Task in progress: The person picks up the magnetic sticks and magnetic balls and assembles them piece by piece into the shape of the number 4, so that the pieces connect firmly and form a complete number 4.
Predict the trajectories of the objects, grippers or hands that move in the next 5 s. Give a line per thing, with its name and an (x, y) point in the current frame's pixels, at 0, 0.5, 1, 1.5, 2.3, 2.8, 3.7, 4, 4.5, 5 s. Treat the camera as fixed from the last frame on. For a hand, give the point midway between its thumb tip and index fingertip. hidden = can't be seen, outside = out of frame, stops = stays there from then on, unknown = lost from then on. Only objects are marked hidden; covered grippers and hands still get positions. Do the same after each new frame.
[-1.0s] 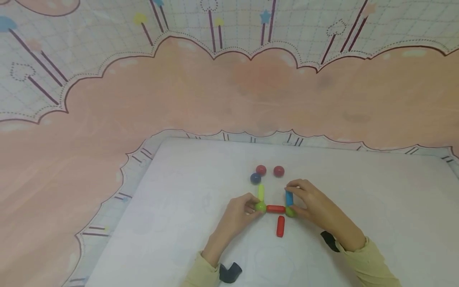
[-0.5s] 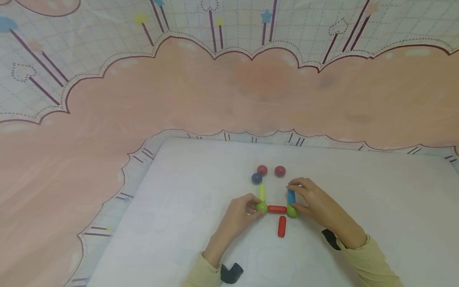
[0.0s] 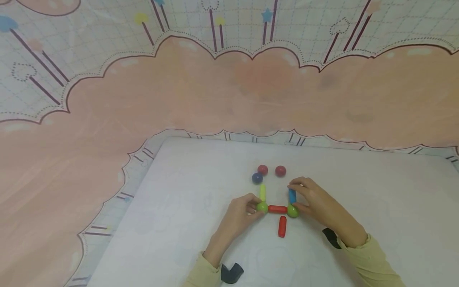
right hand: (285, 198) (286, 198) (286, 198) (284, 199) (283, 197) (278, 193) (265, 185) (260, 183) (256, 179) (252, 180)

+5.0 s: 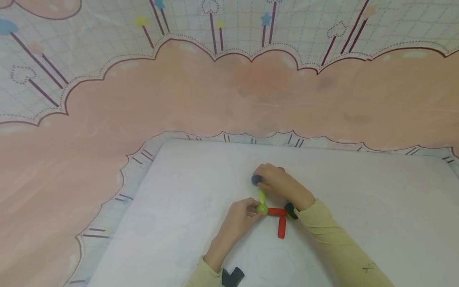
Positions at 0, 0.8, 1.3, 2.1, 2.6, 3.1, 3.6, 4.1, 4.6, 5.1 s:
left hand: (258, 211) (258, 212) (257, 213) (258, 213) (258, 213) (258, 213) (258, 213) (258, 212) (259, 205) (270, 204)
right hand: (252, 181) (251, 182) (251, 182) (255, 182) (255, 184) (255, 184) (256, 183) (261, 181) (268, 178) (272, 178)

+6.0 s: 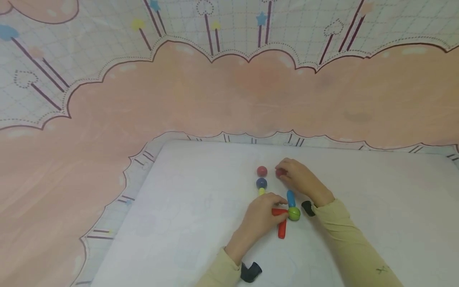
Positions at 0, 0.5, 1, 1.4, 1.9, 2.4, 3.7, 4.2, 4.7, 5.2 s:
red magnetic ball: (280, 172) (281, 172) (281, 174) (282, 176) (286, 179) (288, 182) stops
right hand: (272, 174) (273, 173) (274, 175) (275, 176) (279, 179) (281, 182) (281, 184) (284, 184) (288, 193) (288, 203)

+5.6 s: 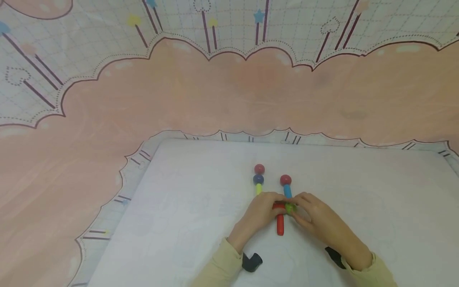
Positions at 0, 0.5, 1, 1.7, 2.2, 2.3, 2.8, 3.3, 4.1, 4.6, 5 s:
red magnetic stick: (280, 225) (280, 225) (280, 225) (280, 225) (284, 227) (284, 227) (289, 226) (291, 224) stops
right hand: (284, 210) (281, 219) (276, 223) (275, 225) (278, 226) (279, 226) (283, 224) (287, 223) stops

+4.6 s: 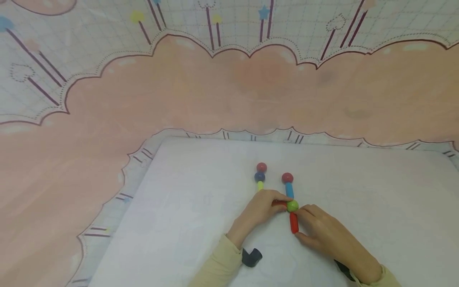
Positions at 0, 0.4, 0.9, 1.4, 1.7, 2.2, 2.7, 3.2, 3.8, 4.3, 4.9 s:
right hand: (290, 222) (291, 220) (292, 211) (291, 199) (289, 191) (283, 184) (275, 176) (269, 169) (263, 168) (257, 167) (258, 168)

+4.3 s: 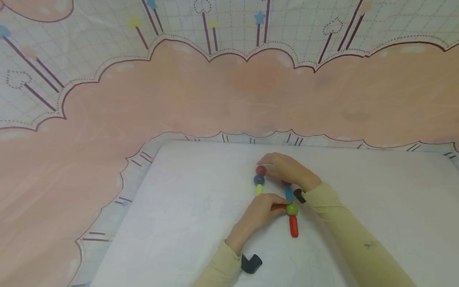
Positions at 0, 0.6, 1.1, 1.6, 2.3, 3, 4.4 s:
red magnetic ball: (261, 171) (261, 171) (263, 170) (265, 169) (273, 173) (281, 177) (302, 194)
right hand: (256, 170) (257, 171) (257, 170) (259, 171) (268, 174) (276, 180) (299, 197)

